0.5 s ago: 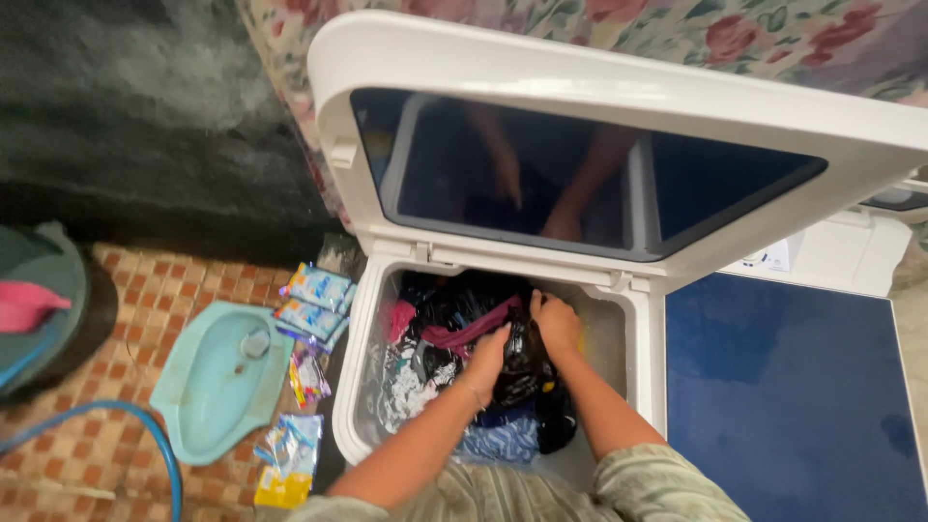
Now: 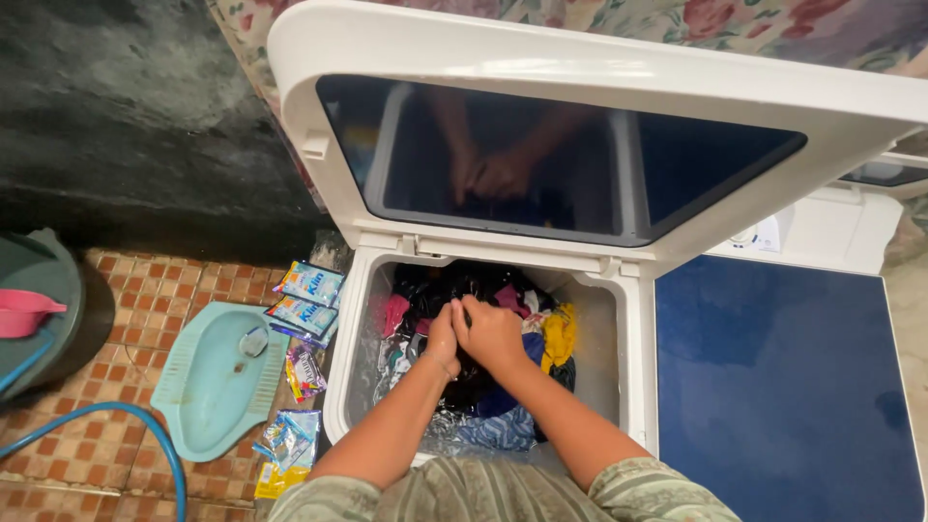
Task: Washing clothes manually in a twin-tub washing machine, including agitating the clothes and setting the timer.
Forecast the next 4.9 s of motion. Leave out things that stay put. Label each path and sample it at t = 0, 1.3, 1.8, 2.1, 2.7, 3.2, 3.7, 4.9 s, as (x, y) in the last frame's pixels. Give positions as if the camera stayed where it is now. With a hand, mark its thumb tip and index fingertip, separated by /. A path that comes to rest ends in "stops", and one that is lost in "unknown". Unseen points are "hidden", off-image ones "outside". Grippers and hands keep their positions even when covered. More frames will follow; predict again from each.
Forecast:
wet black garment: (468, 365) (464, 362) (462, 379) (502, 344) (504, 343) (485, 355) (462, 375) (482, 319)
left hand: (447, 299)/(466, 308) (450, 300)/(468, 312) (456, 301)/(474, 310) (478, 306)/(500, 315) (483, 313)/(503, 325) (470, 304)/(489, 315) (454, 300)/(474, 314) (434, 292)/(463, 292)
right hand: (449, 306)/(462, 316) (462, 290)/(472, 302) (450, 328)/(461, 333) (520, 269)/(528, 280) (519, 274)/(526, 286) (486, 278)/(494, 289) (448, 328)/(461, 331) (508, 284)/(493, 274)

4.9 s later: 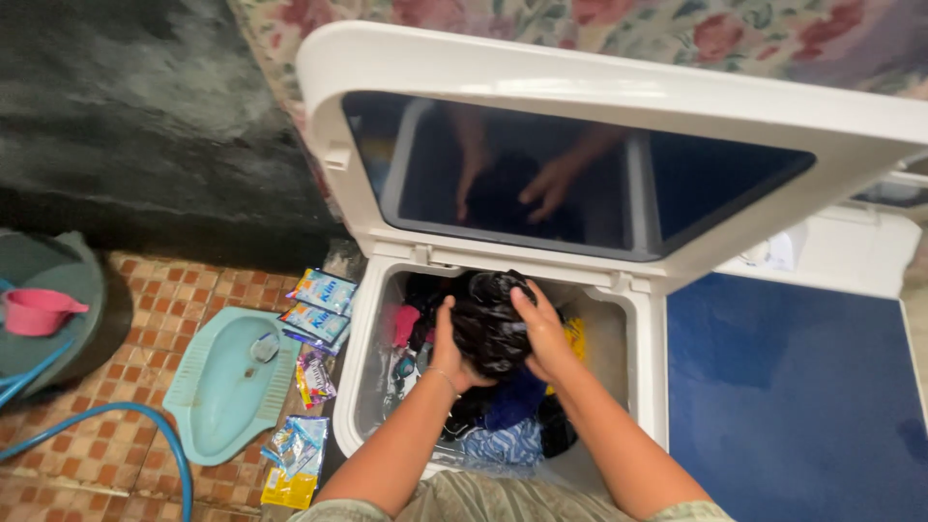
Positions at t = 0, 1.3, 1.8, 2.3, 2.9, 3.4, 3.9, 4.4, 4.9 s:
wet black garment: (490, 325) (500, 353) (491, 352) (466, 378) (455, 379) (464, 371) (480, 366) (477, 380) (473, 382)
left hand: (445, 298)/(472, 297) (484, 312)/(497, 328) (472, 301)/(486, 314) (459, 296)/(471, 311) (448, 303)/(457, 318) (451, 305)/(460, 322) (471, 303)/(481, 318) (472, 308)/(485, 321) (471, 313)/(483, 327)
right hand: (516, 291)/(501, 280) (509, 282)/(513, 295) (493, 275)/(502, 295) (444, 306)/(451, 314) (436, 326)/(445, 334) (457, 308)/(466, 318) (482, 281)/(490, 291) (460, 303)/(473, 314) (462, 331)/(468, 331)

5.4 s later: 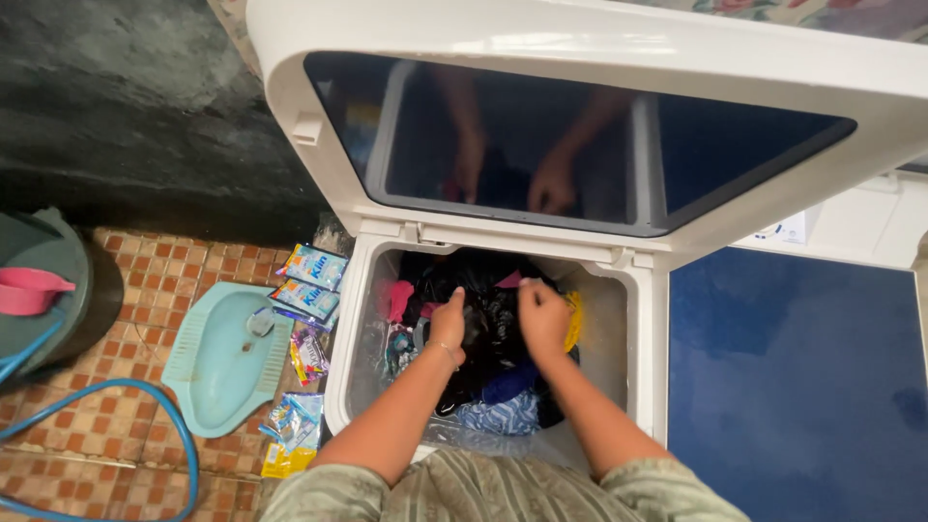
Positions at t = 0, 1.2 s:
wet black garment: (492, 334) (484, 356)
right hand: (524, 280)/(525, 295) (512, 313)/(500, 322)

